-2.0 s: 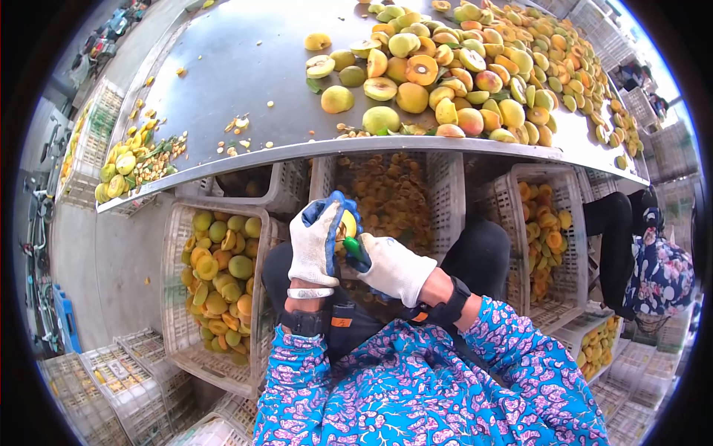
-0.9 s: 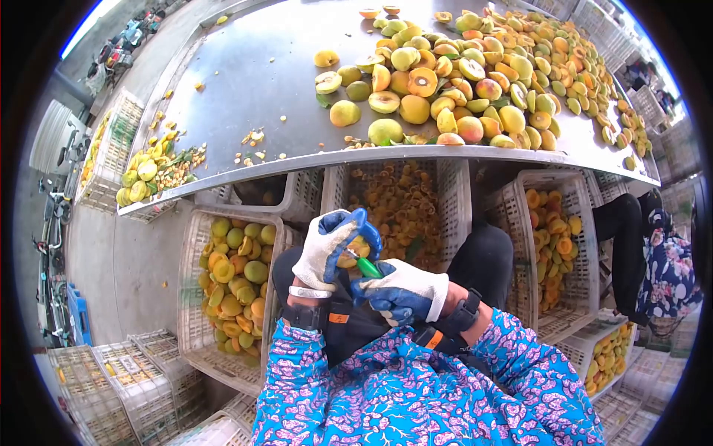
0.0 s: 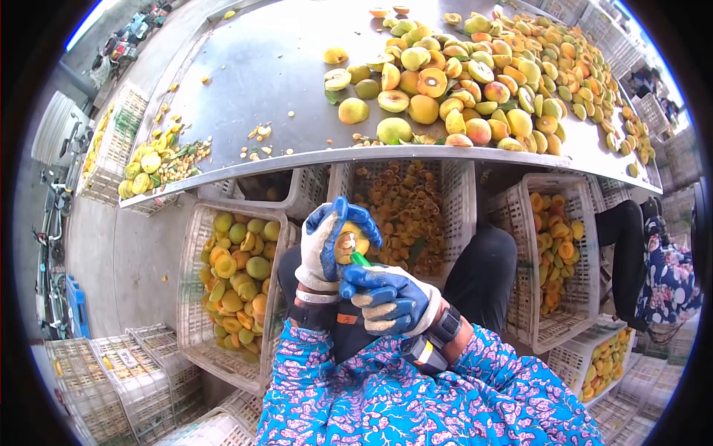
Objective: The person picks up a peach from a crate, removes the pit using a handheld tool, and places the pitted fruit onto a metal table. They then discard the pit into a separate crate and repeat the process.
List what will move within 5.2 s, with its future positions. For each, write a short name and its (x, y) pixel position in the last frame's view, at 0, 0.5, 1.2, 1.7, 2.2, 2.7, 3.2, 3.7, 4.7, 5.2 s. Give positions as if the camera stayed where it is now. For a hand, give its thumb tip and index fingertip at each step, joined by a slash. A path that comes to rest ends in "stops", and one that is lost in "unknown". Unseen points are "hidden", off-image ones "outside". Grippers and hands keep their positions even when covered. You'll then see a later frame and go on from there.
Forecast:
green-handled pitting tool: (360, 260) (377, 261) (408, 247) (403, 257) (407, 253) (365, 238) (354, 248) (356, 245) (379, 248) (382, 252)
yellow peach half: (351, 243) (365, 244) (353, 233) hidden hidden hidden hidden hidden hidden hidden
large yellow-green peach half: (394, 132) (394, 132) (394, 132) (394, 132) (369, 119) (329, 218) (337, 230) (348, 228) (367, 232) (369, 232)
left hand: (344, 204)/(365, 217) (369, 211)/(383, 220) (330, 192)/(362, 205) (372, 132)/(358, 121) (376, 106)/(374, 105) (299, 184)/(336, 180) (306, 192)/(345, 194) (330, 194)/(353, 198) (364, 196)/(378, 206) (371, 206)/(380, 208)
right hand: (361, 270)/(349, 293) (375, 278)/(365, 291) (413, 260)/(418, 259) (406, 264)/(412, 262) (408, 261)/(415, 261) (358, 256)/(373, 244) (347, 269)/(361, 254) (350, 266)/(363, 254) (364, 266)/(365, 271) (367, 269)/(368, 277)

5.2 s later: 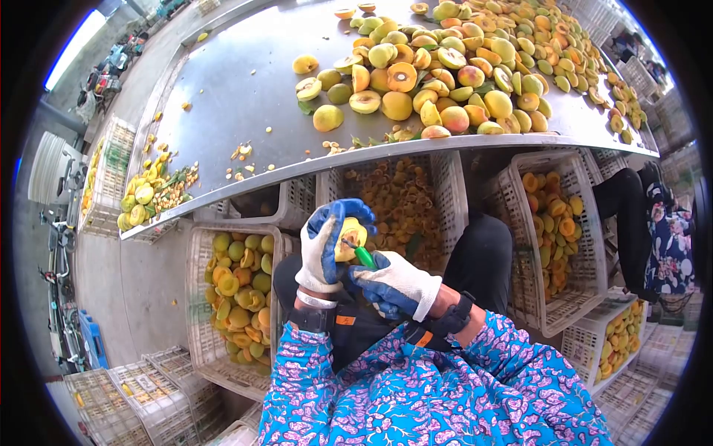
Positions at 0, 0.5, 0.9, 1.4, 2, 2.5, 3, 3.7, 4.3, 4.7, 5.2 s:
green-handled pitting tool: (364, 256) (358, 260) (366, 270) (368, 268) (361, 270) (361, 271) (381, 245) (389, 257) (390, 249) stops
large yellow-green peach half: (350, 239) (346, 246) (355, 254) (353, 250) (349, 252) (350, 251) (332, 238) hidden hidden hidden hidden
left hand: (346, 214)/(357, 214) (339, 215)/(360, 224) (354, 220)/(369, 230) (350, 221)/(364, 224) (347, 217)/(364, 225) (348, 221)/(365, 227) (316, 206)/(343, 213) (324, 121)/(305, 104) (311, 124)/(301, 119) (388, 131)/(378, 109) (366, 123)/(353, 111)
right hand: (351, 275)/(354, 283) (357, 271)/(348, 294) (357, 283)/(357, 293) (357, 280)/(358, 289) (353, 285)/(354, 297) (353, 286)/(356, 284) (382, 258)/(394, 253) (392, 265)/(399, 262) (387, 258)/(397, 257) stops

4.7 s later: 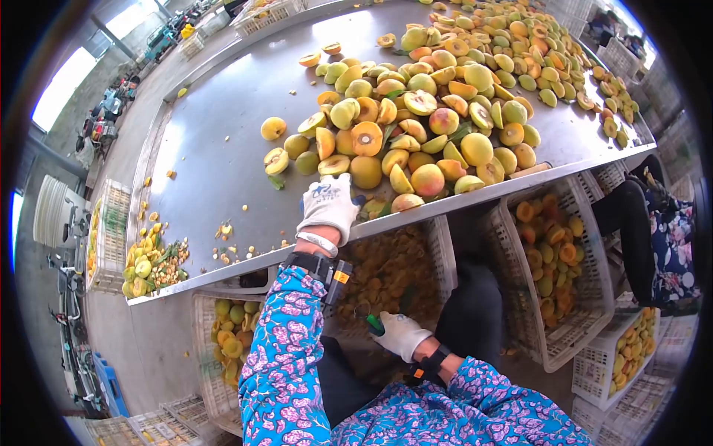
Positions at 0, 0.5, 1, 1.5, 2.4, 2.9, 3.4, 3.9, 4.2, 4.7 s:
green-handled pitting tool: (374, 322) (372, 321) (371, 321) (368, 320) (340, 314) (307, 339) (308, 342) (313, 354) (322, 352) (389, 319)
golden peach half: (297, 193) (297, 193) (341, 199) (336, 195) (286, 286) (290, 322) (292, 325) (310, 331) (313, 318) hidden
left hand: (357, 205)/(345, 180) (330, 206)/(316, 192) (348, 209)/(329, 185) (346, 202)/(324, 188) (239, 274)/(268, 259) (240, 316)/(275, 307) (247, 315)/(280, 313) (280, 310)/(311, 323) (276, 293)/(308, 304) (316, 304)/(303, 303)
right hand: (373, 331)/(383, 326) (368, 331)/(379, 330) (369, 330)/(380, 326) (364, 329)/(376, 326) (335, 333)/(347, 319) (313, 353)/(319, 341) (302, 359)/(310, 347) (310, 366)/(312, 378) (328, 363)/(324, 381) (380, 331)/(388, 333)

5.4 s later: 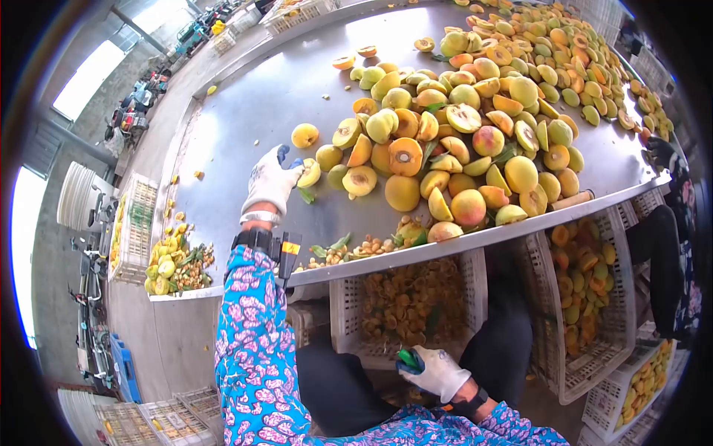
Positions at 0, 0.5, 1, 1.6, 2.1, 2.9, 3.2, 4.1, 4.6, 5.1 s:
green-handled pitting tool: (407, 358) (409, 351) (348, 356) (336, 359) (343, 359) (349, 375) (341, 379) (340, 385) (339, 396) (346, 397)
pale yellow-green peach half: (308, 173) (285, 212) (310, 328) (325, 344) (336, 343) (337, 362) (335, 352) (334, 362) (341, 369) (345, 372)
left hand: (301, 170)/(287, 156) (279, 213)/(284, 202) (267, 321)/(295, 309) (283, 336)/(311, 333) (302, 330)/(325, 333) (310, 350)/(337, 358) (298, 333)/(335, 346) (300, 343)/(330, 360) (312, 347)/(341, 368) (329, 357)/(347, 368)
right hand: (400, 369)/(410, 361) (401, 364)/(416, 353) (344, 372)/(355, 363) (336, 376)/(349, 366) (341, 375)/(354, 365) (342, 391)/(341, 380) (330, 395)/(335, 394) (327, 403)/(336, 403) (340, 408)/(333, 420) (347, 407)/(341, 419)

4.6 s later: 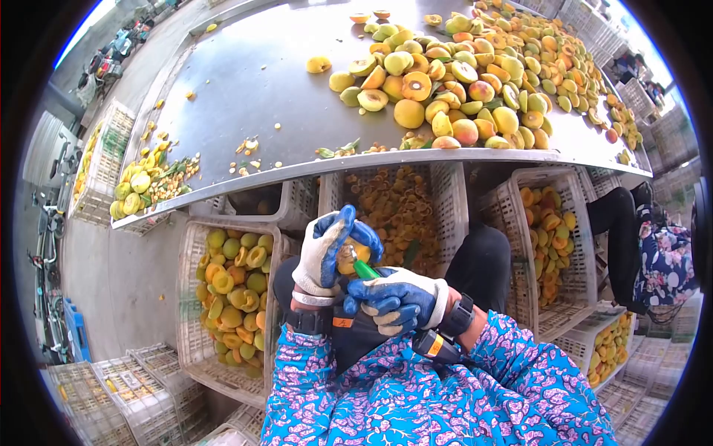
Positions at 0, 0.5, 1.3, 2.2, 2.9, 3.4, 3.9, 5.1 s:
green-handled pitting tool: (364, 270) (370, 272) (385, 269) (410, 255) (401, 268) (403, 258) (397, 245) (358, 263)
pale yellow-green peach half: (353, 255) (358, 258) (354, 233) (351, 229) hidden hidden hidden hidden
yellow peach half with reddish center: (372, 99) (372, 99) (372, 99) (372, 99) (372, 99) (378, 95) (321, 206) (346, 245)
left hand: (341, 208)/(365, 239) (359, 219)/(372, 239) (344, 194)/(362, 210) (334, 189)/(357, 204) (261, 161)/(253, 152) (389, 100)/(368, 86) (293, 176)/(320, 168) (328, 212)/(351, 215)
right hand: (365, 284)/(355, 305) (371, 285)/(363, 303) (388, 278)/(379, 300) (413, 264)/(420, 260) (402, 274)/(409, 274) (402, 266)/(413, 261) (389, 262)/(399, 255) (345, 283)/(342, 278)

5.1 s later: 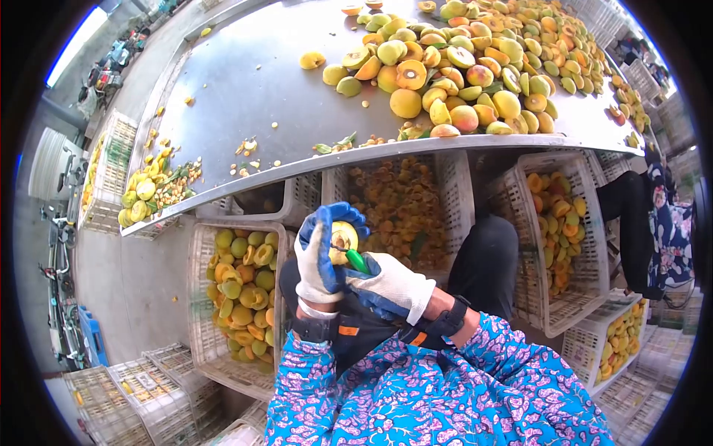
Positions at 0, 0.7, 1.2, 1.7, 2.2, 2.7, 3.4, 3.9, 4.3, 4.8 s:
green-handled pitting tool: (356, 260) (363, 272) (365, 270) (362, 272) (370, 274) (381, 258) (398, 265) (399, 259) (395, 240) (341, 252)
yellow peach half with reddish center: (342, 242) (350, 253) (350, 252) (352, 252) (362, 260) (340, 236) hidden hidden hidden hidden
small green peach half: (349, 86) (349, 86) (349, 86) (349, 86) (349, 86) (349, 86) (349, 86) (345, 82) (303, 186) (318, 235)
left hand: (321, 211)/(346, 212) (343, 212)/(359, 231) (346, 212)/(361, 231) (345, 210)/(363, 229) (365, 217)/(376, 236) (318, 194)/(345, 208) (264, 147)/(253, 138) (356, 92)/(343, 81) (272, 163)/(307, 151) (280, 205)/(327, 203)
right hand: (344, 280)/(342, 275) (349, 288)/(354, 289) (353, 288)/(356, 293) (355, 287)/(352, 301) (369, 284)/(359, 307) (376, 273)/(364, 291) (396, 274)/(405, 271) (397, 266)/(407, 262) (386, 257)/(396, 250) (340, 270)/(356, 256)

